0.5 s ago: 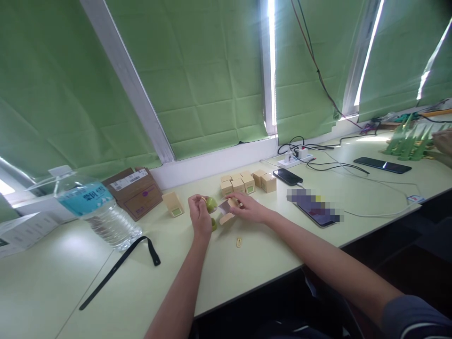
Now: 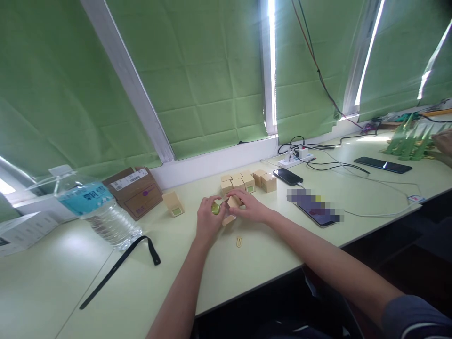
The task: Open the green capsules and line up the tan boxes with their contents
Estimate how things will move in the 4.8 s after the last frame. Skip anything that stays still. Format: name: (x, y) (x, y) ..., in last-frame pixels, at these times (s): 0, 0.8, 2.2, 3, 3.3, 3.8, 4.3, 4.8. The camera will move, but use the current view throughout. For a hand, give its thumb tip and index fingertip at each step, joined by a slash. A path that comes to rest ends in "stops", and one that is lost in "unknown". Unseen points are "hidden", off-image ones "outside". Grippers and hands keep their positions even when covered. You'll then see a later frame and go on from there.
small tan cardboard box: (229, 212) (227, 215) (245, 189) (230, 181) (206, 180) (184, 199) stops
green capsule half: (215, 207) (215, 208) (217, 209) (229, 220) (230, 221) (234, 222) (232, 221) (222, 214)
small clear plastic packet: hidden hidden (226, 199) (242, 216) (244, 217) (245, 223) (244, 222) (231, 209)
left hand: (223, 204)/(222, 200) (215, 211)/(218, 210) (222, 204)/(224, 209) (235, 213)/(235, 221) (236, 216)/(238, 223) (237, 218)/(239, 226) (234, 218)/(235, 225) (225, 208)/(225, 218)
right hand: (230, 211)/(226, 198) (230, 223)/(220, 207) (254, 176)/(251, 175) (241, 182)/(243, 181) (215, 183)/(217, 181) (197, 205)/(194, 194) (192, 205)/(196, 198) (237, 191)/(236, 196)

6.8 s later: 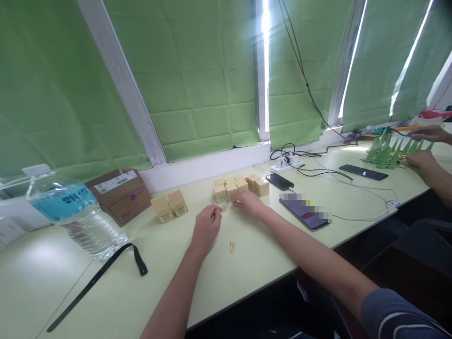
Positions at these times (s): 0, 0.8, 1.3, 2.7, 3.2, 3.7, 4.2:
green capsule half: (213, 217) (220, 218) (222, 211) (216, 205) (224, 213) (223, 212) (221, 211)
small white round piece: hidden hidden (230, 210) (223, 204) (225, 207) (226, 210) (228, 213)
left hand: (218, 211)/(222, 213) (215, 204)/(223, 208) (217, 204)/(222, 207) (223, 210)/(224, 204) (226, 214)/(228, 206) stops
right hand: (235, 204)/(234, 205) (218, 235)/(226, 229) (223, 220)/(230, 217) (224, 206)/(221, 205) (223, 206)/(219, 213) (224, 210)/(218, 211) (227, 211)/(218, 211)

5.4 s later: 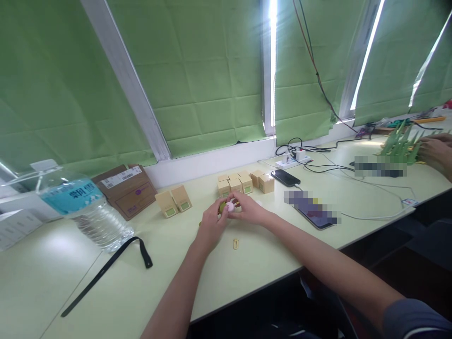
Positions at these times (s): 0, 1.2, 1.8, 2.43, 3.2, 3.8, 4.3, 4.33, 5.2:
small white round piece: (230, 206) (233, 199) (256, 192) (258, 197) (262, 199) stops
left hand: (228, 207)/(230, 201) (224, 204)/(227, 201) (225, 205)/(228, 202) (226, 205)/(229, 203) (222, 204)/(224, 197) (225, 206)/(225, 205) (224, 206)/(225, 205) (224, 207)/(226, 206) (225, 208)/(226, 210)
right hand: (225, 216)/(227, 204) (231, 204)/(228, 197) (254, 194)/(252, 191) (255, 190)/(261, 194) (228, 210)/(227, 204) (230, 204)/(228, 200) (231, 203)/(229, 200) (231, 203)/(229, 200) (229, 207)/(229, 203)

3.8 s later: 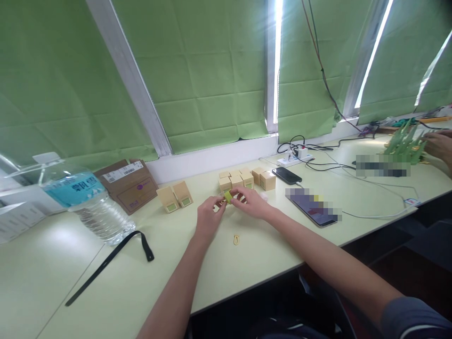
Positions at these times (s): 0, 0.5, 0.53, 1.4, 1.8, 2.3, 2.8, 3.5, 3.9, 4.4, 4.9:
green capsule half: (228, 197) (229, 196) (229, 196) (228, 198) (229, 199) (230, 199) (230, 202) (230, 201) (211, 195) (213, 194) (198, 200)
small yellow clip: hidden hidden hidden hidden hidden hidden hidden hidden (237, 230) (243, 238) (243, 238)
left hand: (226, 203)/(226, 201) (225, 203)/(226, 202) (225, 203)/(227, 202) (226, 204)/(227, 206) (225, 204)/(226, 203) (227, 207)/(228, 198) (233, 210)/(235, 198) (229, 210)/(232, 197) (214, 202)/(210, 189) (218, 200)/(211, 192) (203, 203)/(196, 199)
right hand: (231, 201)/(229, 197) (232, 199)/(230, 196) (232, 200)/(230, 196) (230, 203)/(230, 200) (233, 197)/(230, 199) (233, 201)/(233, 202) (234, 205)/(236, 205) (237, 202)/(238, 200) (240, 228)/(240, 228) (239, 232)/(239, 234) (237, 231)/(234, 234)

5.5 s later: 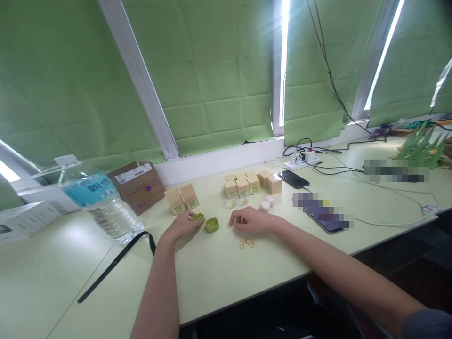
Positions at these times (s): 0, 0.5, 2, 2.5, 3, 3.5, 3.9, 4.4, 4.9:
small tan cardboard box: (274, 184) (274, 184) (232, 213) stops
green capsule half: (212, 225) (206, 227) (198, 227) stops
left hand: (203, 220)/(196, 219) (203, 201)/(205, 208) (234, 219)/(229, 196) (236, 218)/(230, 197) (237, 219)/(233, 199) (237, 219)/(234, 200) (237, 220)/(234, 201) (236, 221)/(238, 205) (237, 218)/(234, 202)
right hand: (238, 228)/(232, 229) (219, 236)/(211, 223) (232, 218)/(227, 200) (235, 220)/(235, 204) (236, 222)/(236, 204) (236, 223)/(237, 204) (237, 224)/(237, 205) (237, 226)/(240, 207) (237, 221)/(238, 208)

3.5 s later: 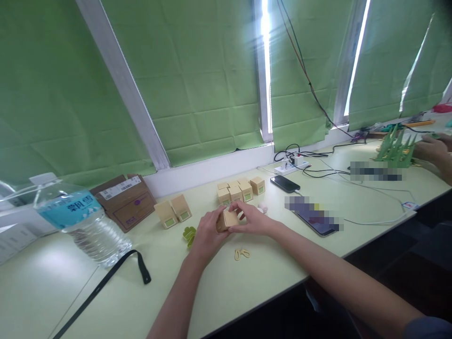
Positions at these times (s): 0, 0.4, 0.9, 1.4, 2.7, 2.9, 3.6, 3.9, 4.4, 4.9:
right hand: (231, 233)/(230, 213) (231, 234)/(231, 214) (232, 236)/(233, 216) (231, 230)/(232, 217) (236, 210)/(228, 210) (235, 212)/(229, 211) (233, 217)/(235, 220) (233, 221)/(231, 220) (233, 225)/(232, 223) (233, 223)/(234, 223)

